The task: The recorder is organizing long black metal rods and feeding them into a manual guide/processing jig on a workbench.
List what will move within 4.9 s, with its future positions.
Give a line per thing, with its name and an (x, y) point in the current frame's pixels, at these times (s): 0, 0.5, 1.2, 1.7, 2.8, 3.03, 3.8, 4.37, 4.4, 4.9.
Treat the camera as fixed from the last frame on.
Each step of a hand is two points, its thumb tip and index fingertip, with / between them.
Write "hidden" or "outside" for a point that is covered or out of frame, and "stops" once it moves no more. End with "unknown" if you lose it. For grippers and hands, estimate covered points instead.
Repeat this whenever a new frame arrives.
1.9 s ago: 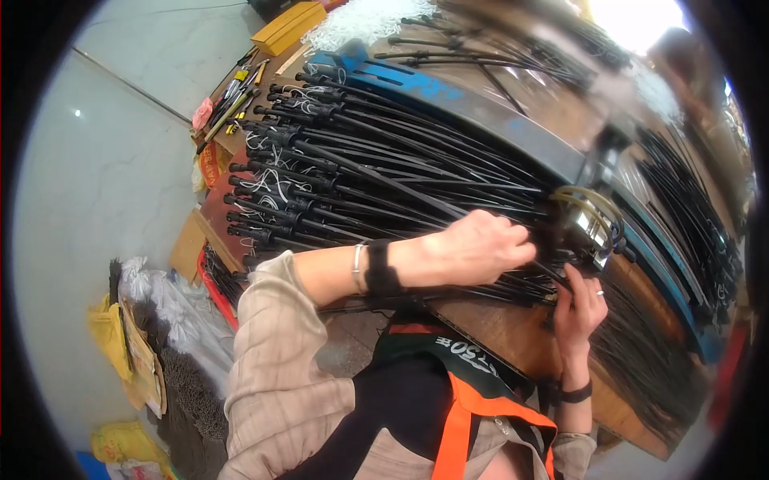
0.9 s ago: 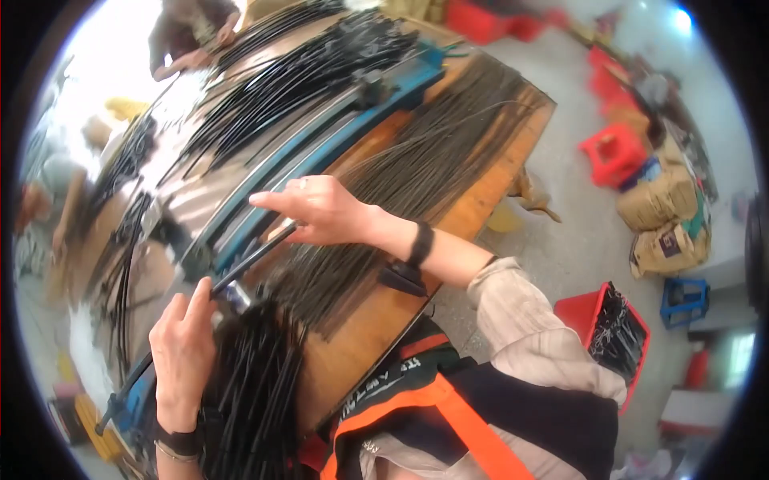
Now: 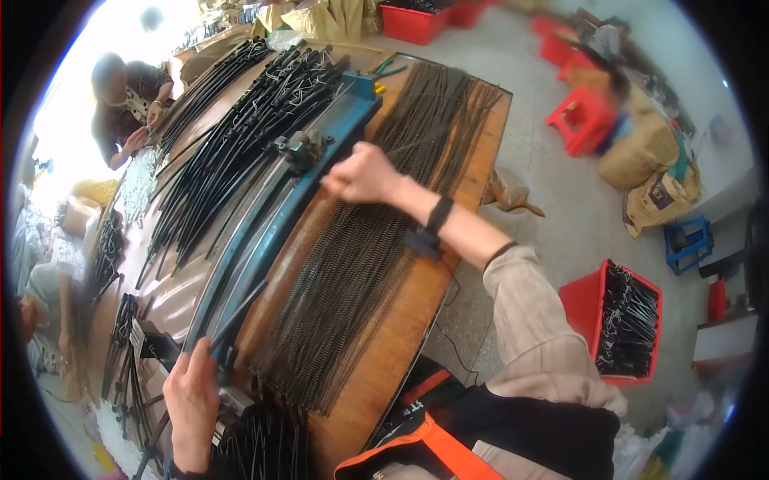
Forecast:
black rod with end fitting: (198, 358) (190, 345) (194, 391) (201, 378) (200, 430) (166, 448) outside (167, 448) (169, 433) (170, 414)
long thin coil spring: (348, 174) (362, 197) (379, 148) (379, 118) (296, 337) (235, 311) (117, 368) (224, 255) (239, 238) (248, 225)
left hand: (209, 362)/(207, 339) (199, 352)/(196, 329) (211, 369)/(201, 352) (216, 371)/(206, 358) (204, 432)/(196, 411) (167, 453)/(156, 437) outside (176, 449)/(168, 438) (178, 432)/(172, 423) (174, 381)/(177, 386)
right hand: (318, 185)/(338, 187) (359, 205)/(350, 175) (466, 163)/(472, 161) (458, 159)/(462, 156) (255, 366)/(229, 340) (258, 307)/(241, 293) (166, 377)/(162, 367) (253, 193)/(251, 193) (267, 173)/(265, 172) (279, 165)/(282, 160)

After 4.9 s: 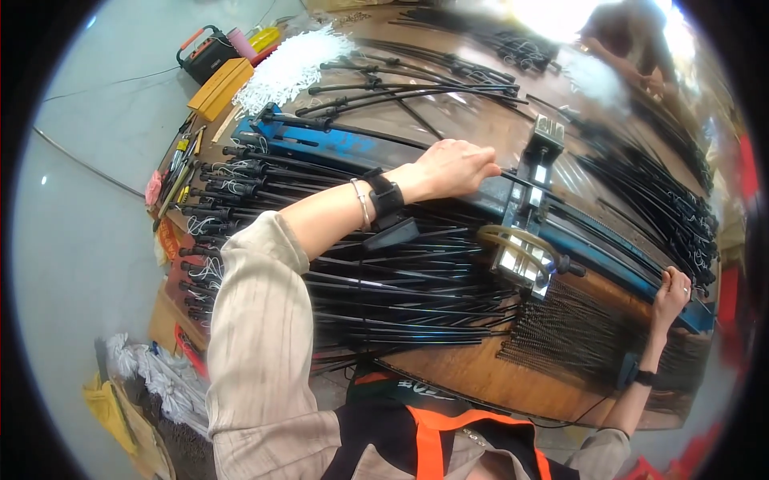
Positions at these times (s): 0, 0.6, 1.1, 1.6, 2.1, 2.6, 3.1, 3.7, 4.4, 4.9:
black rod with end fitting: (439, 151) (465, 156) (473, 165) (423, 116) hidden hidden hidden hidden hidden hidden
black rod with end fitting: hidden hidden hidden hidden (339, 258) (345, 287) (438, 302) (588, 249) (571, 218) (539, 217)
long thin coil spring: hidden hidden hidden hidden hidden hidden (593, 369) (649, 354) (649, 338) (634, 344)
left hand: (495, 169)/(480, 167) (490, 168)/(477, 164) (494, 167)/(482, 164) (442, 133)/(448, 127) (419, 305)/(425, 293) (443, 314)/(462, 300) (480, 319)/(513, 315) (579, 256)/(613, 261) (561, 223)/(588, 224) (532, 214)/(567, 219)
right hand: (667, 271)/(670, 272) (609, 288)/(614, 272) (563, 284)/(567, 265) (500, 370)/(500, 358) (527, 322)/(527, 327) (524, 320)/(522, 316) (512, 333)/(519, 310) (638, 324)/(657, 313) (625, 304)/(643, 291) (601, 303)/(623, 284)

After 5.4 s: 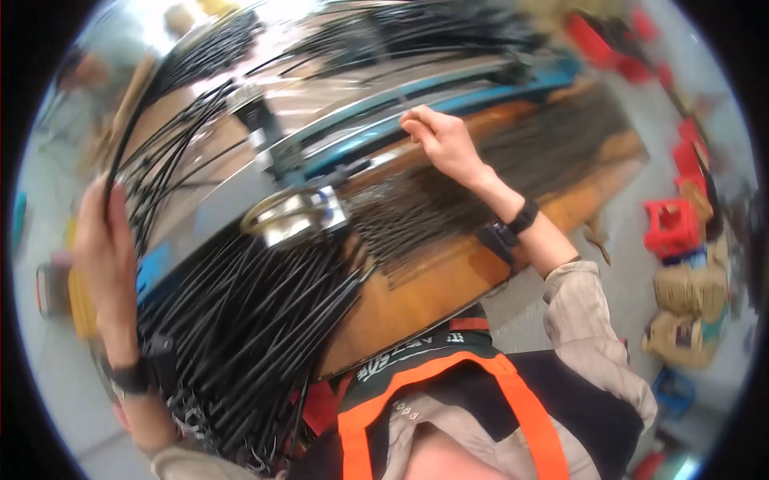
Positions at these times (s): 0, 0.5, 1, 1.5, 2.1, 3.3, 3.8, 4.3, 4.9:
black rod with end fitting: (111, 186) (118, 263) (156, 251) (194, 206) (209, 188) hidden hidden hidden hidden
black rod with end fitting: hidden hidden hidden hidden hidden hidden (246, 351) (228, 218) (253, 149)
long thin coil spring: (324, 70) (181, 113) (350, 95) (399, 90) hidden hidden hidden hidden hidden
long thin coil spring: hidden hidden hidden hidden hidden hidden hidden (479, 141) (458, 122)
left hand: (113, 193)/(109, 180) (117, 279)/(109, 265) (160, 258)/(156, 240) (239, 174)/(231, 182) (232, 172)/(224, 179) (292, 302)/(287, 305) (313, 309)/(304, 305) (258, 217)/(283, 179) (283, 162)/(305, 138)
right hand: (396, 124)/(395, 116) (233, 155)/(234, 150) (438, 64)/(434, 64) (466, 66)/(471, 64) (412, 157)/(399, 138) (400, 269)/(383, 266) (371, 248)/(362, 243) (435, 161)/(436, 120) (436, 130)/(446, 101)

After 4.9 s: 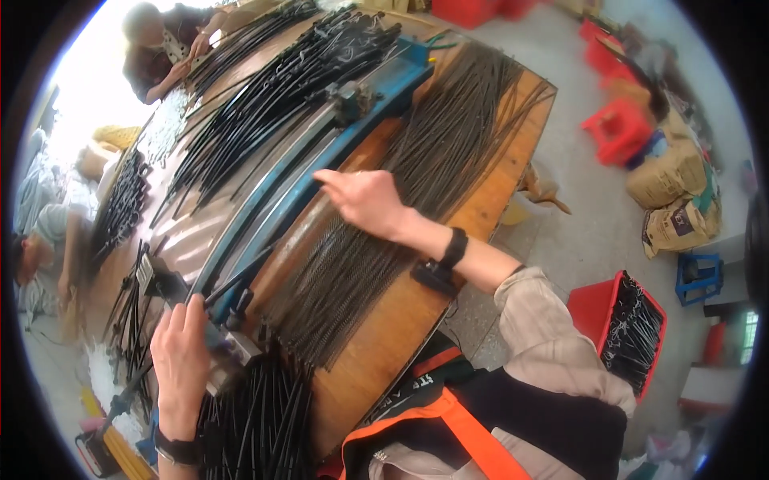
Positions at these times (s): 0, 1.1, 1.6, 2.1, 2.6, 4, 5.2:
black rod with end fitting: (180, 322) (107, 406) (135, 424) (158, 398) (165, 362) (144, 357) hidden
long thin coil spring: (336, 188) (125, 264) (120, 309) (247, 203) (276, 177) hidden hidden
left hand: (206, 318)/(209, 294) (115, 418)/(102, 407) (141, 433)/(130, 424) (165, 396)/(158, 386) (182, 326)/(180, 330) (155, 347)/(149, 343) (297, 410)/(291, 405)
right hand: (320, 207)/(317, 175) (175, 290)/(172, 288) (162, 327)/(161, 322) (294, 135)/(289, 135) (320, 120)/(323, 117) (331, 331)/(311, 325) (307, 327)/(312, 323)

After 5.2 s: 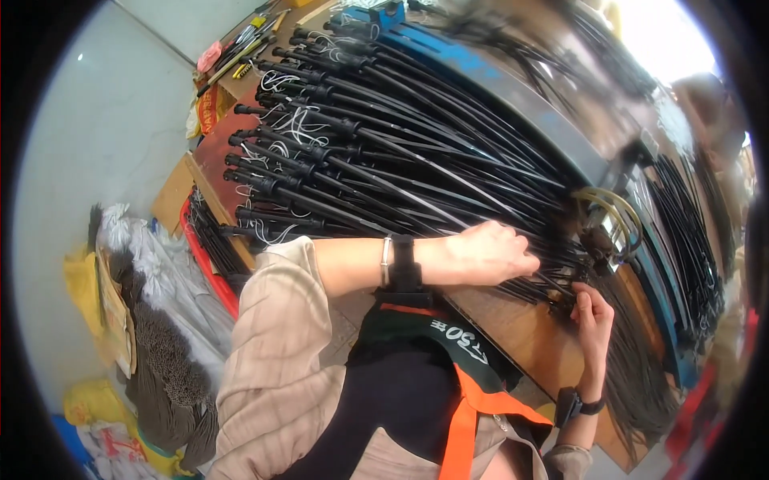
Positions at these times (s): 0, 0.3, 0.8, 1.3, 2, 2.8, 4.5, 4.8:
black rod with end fitting: (427, 206) (453, 224) (623, 223) (647, 268) (638, 225) (521, 36) (565, 120) (572, 127)
long thin coil spring: hidden hidden (628, 347) (636, 379) (644, 352) (662, 99) hidden hidden
left hand: (512, 270)/(516, 263) (522, 277)/(530, 267) (612, 242)/(624, 249) (637, 273)/(653, 286) (631, 213)/(651, 231) (510, 35)/(520, 25) (589, 147)/(579, 140) (587, 146)/(579, 138)
right hand: (580, 295)/(572, 292) (585, 305)/(574, 296) (619, 332)/(643, 328) (646, 343)/(663, 344) (633, 310)/(650, 302) (641, 162)/(639, 156) (641, 293)/(654, 278) (626, 293)/(638, 282)

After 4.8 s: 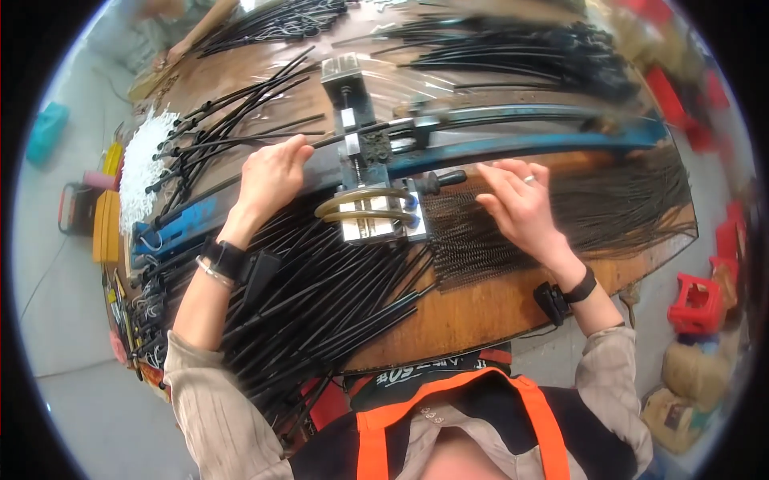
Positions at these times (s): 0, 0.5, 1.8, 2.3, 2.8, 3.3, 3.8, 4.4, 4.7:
black rod with end fitting: hidden hidden (348, 292) (343, 317) (439, 184) (498, 180) (486, 184) (386, 179) (334, 187)
long thin coil spring: hidden hidden (591, 229) (575, 240) (609, 220) (635, 215) (628, 210) (609, 214) (577, 191)
black jig valve lever: (452, 179) (456, 172) (478, 179) (478, 179) hidden hidden hidden hidden hidden
left hand: (308, 148)/(300, 151) (307, 141)/(299, 141) (345, 300)/(361, 275) (357, 315)/(365, 307) (447, 188)/(461, 179) (513, 198)/(541, 184) (494, 196)/(522, 184) (428, 189)/(466, 174) (372, 190)/(419, 167)
right hand: (485, 190)/(482, 168) (455, 199)/(456, 184) (455, 261)/(447, 246) (464, 297)/(451, 286) (556, 203)/(577, 163) (646, 191)/(648, 192) (619, 185)/(622, 186) (555, 205)/(554, 192) (534, 192)/(538, 172)

